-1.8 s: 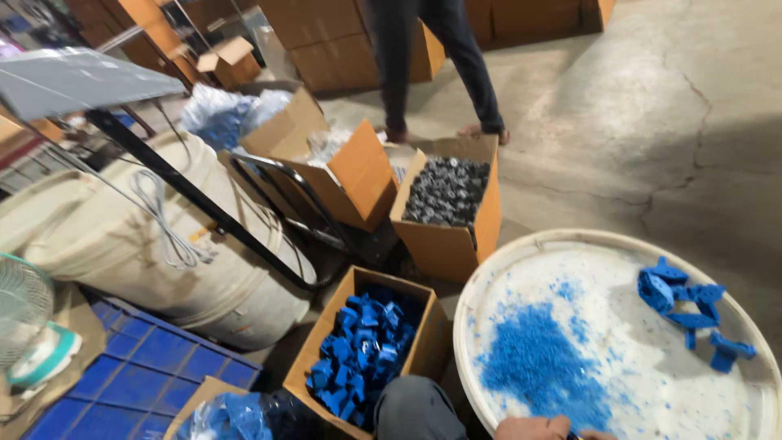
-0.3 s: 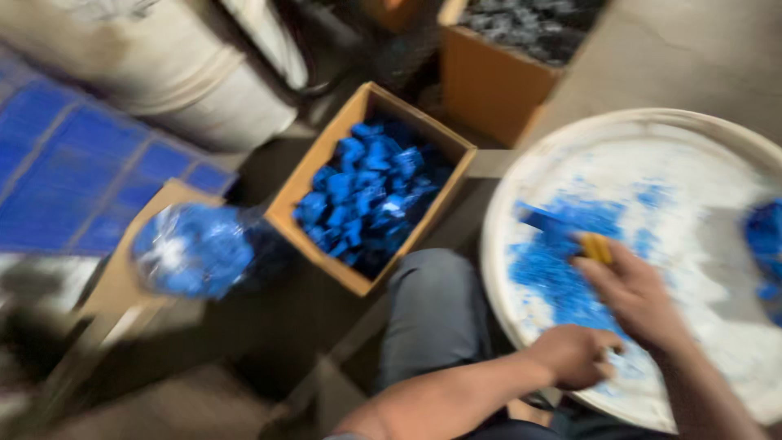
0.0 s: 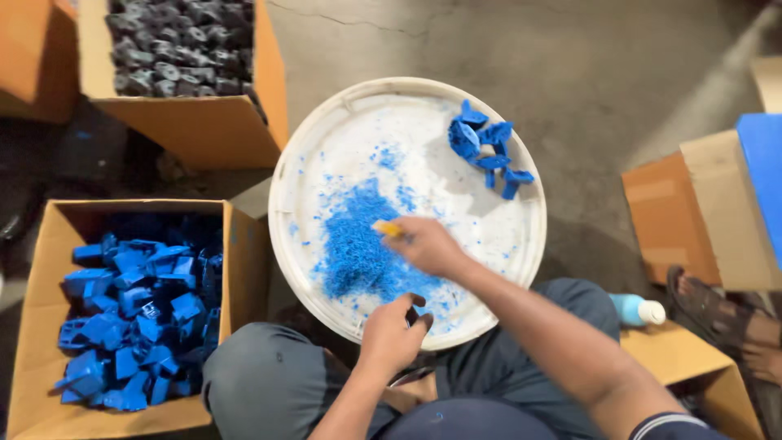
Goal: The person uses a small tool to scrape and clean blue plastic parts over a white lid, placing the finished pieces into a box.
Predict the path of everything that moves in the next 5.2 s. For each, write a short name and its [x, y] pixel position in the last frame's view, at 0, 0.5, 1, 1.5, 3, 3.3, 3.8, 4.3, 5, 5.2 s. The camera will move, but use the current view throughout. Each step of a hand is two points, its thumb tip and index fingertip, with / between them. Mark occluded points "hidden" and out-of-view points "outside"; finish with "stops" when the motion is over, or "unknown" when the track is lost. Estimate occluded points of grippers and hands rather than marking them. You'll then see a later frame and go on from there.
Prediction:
yellow-handled scraping knife: [389, 229] [507, 220] [464, 310] [442, 290] [430, 320] [430, 312] [432, 316] [433, 325] [430, 319] [438, 299]
blue plastic part: [516, 182] [492, 217] [420, 293] [411, 309] [412, 322] [412, 323] [413, 323] [411, 323] [408, 313] [409, 308]
left hand: [429, 322]/[421, 307] [432, 306]/[415, 289] [414, 289]/[413, 270] [402, 295]/[416, 285] [398, 288]/[400, 281] [398, 289]/[400, 282] [400, 291]/[402, 286] [399, 290]/[401, 287] [393, 281]/[395, 277] [390, 278]/[406, 288]
right hand: [389, 243]/[388, 230] [497, 228]/[504, 215] [451, 316]/[445, 289] [448, 300]/[432, 281] [408, 351]/[434, 323] [408, 353]/[429, 314] [408, 352]/[435, 318] [407, 351]/[441, 330] [412, 331]/[430, 324] [420, 309]/[425, 305]

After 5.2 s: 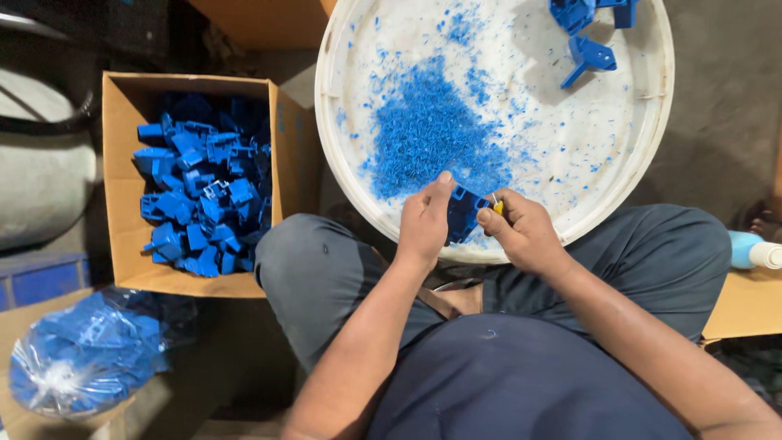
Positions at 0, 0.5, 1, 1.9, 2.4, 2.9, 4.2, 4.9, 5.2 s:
yellow-handled scraping knife: [499, 208] [485, 207] [489, 210] [483, 225] [481, 211] [480, 213] [478, 221] [483, 211] [482, 211]
left hand: [446, 180]/[462, 192] [451, 184]/[462, 200] [454, 184]/[462, 201] [440, 182]/[448, 205] [447, 184]/[445, 205] [452, 184]/[446, 206] [456, 200]/[449, 197] [454, 188]/[456, 201] [457, 191]/[456, 205]
right hand: [476, 216]/[482, 213] [458, 231]/[486, 214] [459, 231]/[487, 211] [457, 234]/[484, 232] [456, 229]/[487, 214] [460, 230]/[489, 223] [455, 226]/[487, 235] [456, 248]/[483, 211] [453, 257]/[481, 213]

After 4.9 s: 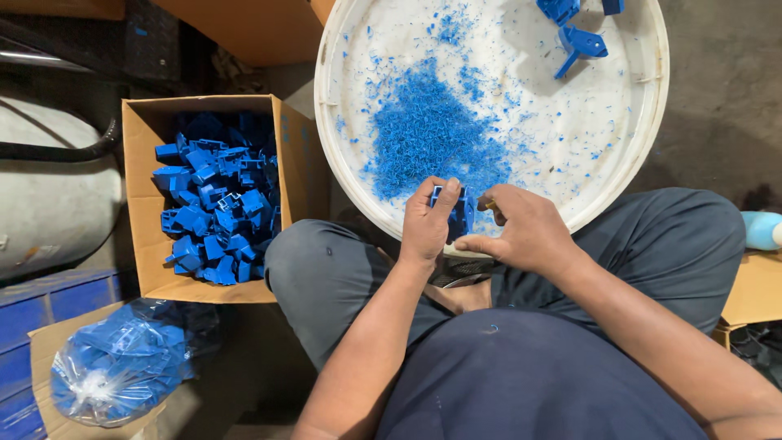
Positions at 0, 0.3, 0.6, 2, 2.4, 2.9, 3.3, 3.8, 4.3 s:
yellow-handled scraping knife: [485, 205] [484, 205] [484, 210] [481, 216] [480, 212] [480, 214] [477, 225] [480, 218] [479, 226]
right hand: [460, 244]/[485, 206] [457, 253]/[483, 208] [458, 256]/[486, 214] [454, 248]/[484, 220] [454, 247]/[480, 216] [455, 251]/[484, 217] [453, 250]/[481, 225] [454, 250]/[482, 220] [451, 249]/[484, 229]

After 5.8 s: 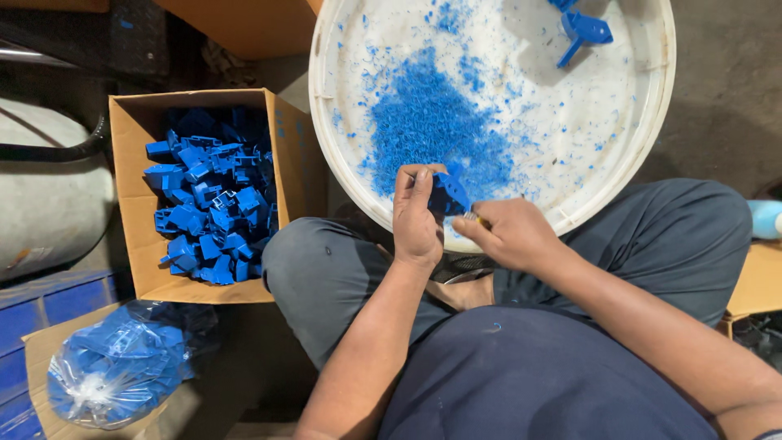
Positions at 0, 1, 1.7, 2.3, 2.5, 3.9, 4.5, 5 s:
yellow-handled scraping knife: [477, 220] [488, 216] [489, 203] stops
left hand: [424, 173]/[430, 175] [443, 166]/[443, 175] [442, 169]/[441, 181] [448, 168]/[443, 184] stops
right hand: [459, 221]/[481, 228] [483, 214]/[488, 207] [462, 226]/[486, 204] [463, 227]/[486, 209] [461, 227]/[483, 205] [465, 224]/[488, 203] [462, 224]/[482, 203] [461, 234]/[484, 206]

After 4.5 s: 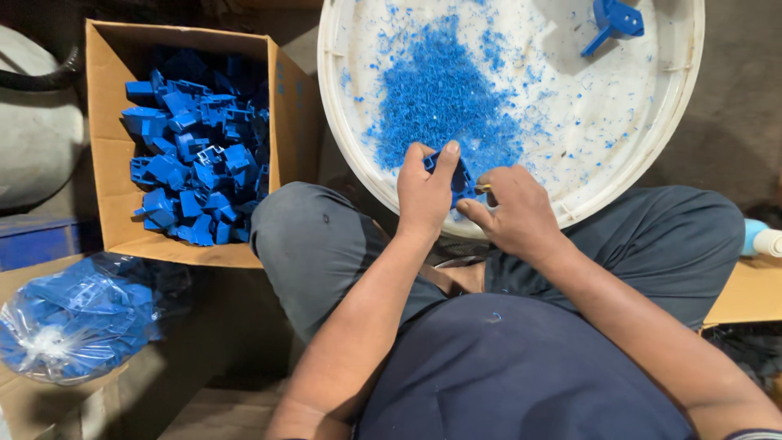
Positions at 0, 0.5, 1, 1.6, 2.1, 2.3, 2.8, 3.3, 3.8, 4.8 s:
yellow-handled scraping knife: [485, 188] [488, 192] [487, 204] [486, 204] [496, 170] [498, 165] [483, 191] [486, 197] stops
blue plastic part: [459, 180] [459, 185] [463, 191] [463, 187] [463, 170] [469, 177] [461, 195] [466, 204] [464, 205] [460, 202]
left hand: [454, 146]/[444, 163] [456, 148]/[449, 162] [470, 157]/[456, 172] [464, 156]/[455, 168] [464, 148]/[453, 139] [465, 150]/[463, 142] [462, 157]/[465, 158] [470, 171]/[469, 165] [472, 171]/[468, 165] [464, 169]/[459, 164]
right hand: [460, 208]/[482, 188] [458, 217]/[485, 191] [459, 224]/[494, 212] [462, 218]/[488, 206] [474, 174]/[481, 171] [481, 167]/[486, 165] [484, 196]/[480, 185] [457, 237]/[483, 203] stops

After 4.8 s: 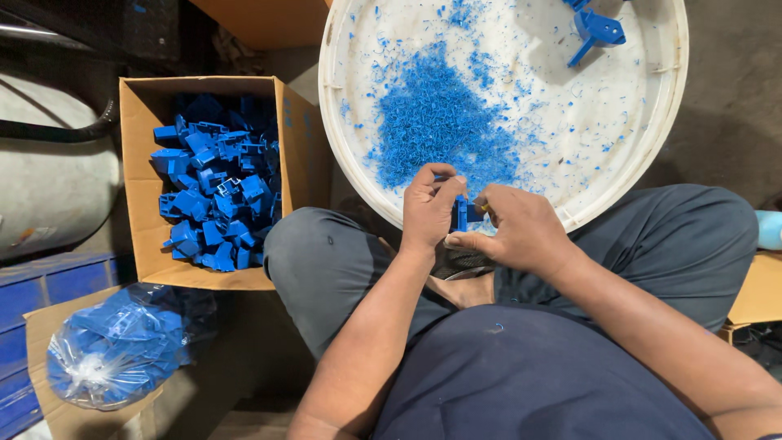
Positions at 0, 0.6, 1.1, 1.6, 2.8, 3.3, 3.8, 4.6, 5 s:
yellow-handled scraping knife: [483, 209] [480, 211] [477, 215] [478, 216] [497, 187] [489, 176] [489, 169] [491, 180] [494, 193]
blue plastic part: [461, 213] [464, 216] [466, 214] [465, 213] [466, 202] [459, 198] [461, 194] [460, 196] [464, 203]
left hand: [462, 181]/[457, 176] [466, 182]/[461, 178] [467, 181]/[461, 178] [465, 179]/[458, 176] [458, 168]/[463, 190] [448, 164]/[458, 177] [461, 159]/[465, 172] [455, 157]/[459, 174] [455, 172]/[460, 190]
right hand: [454, 243]/[482, 215] [451, 245]/[483, 219] [454, 242]/[486, 226] [453, 238]/[486, 225] [479, 192]/[484, 199] [494, 180]/[481, 179] [490, 176]/[483, 167] [486, 181]/[489, 183] [489, 203]/[493, 192]

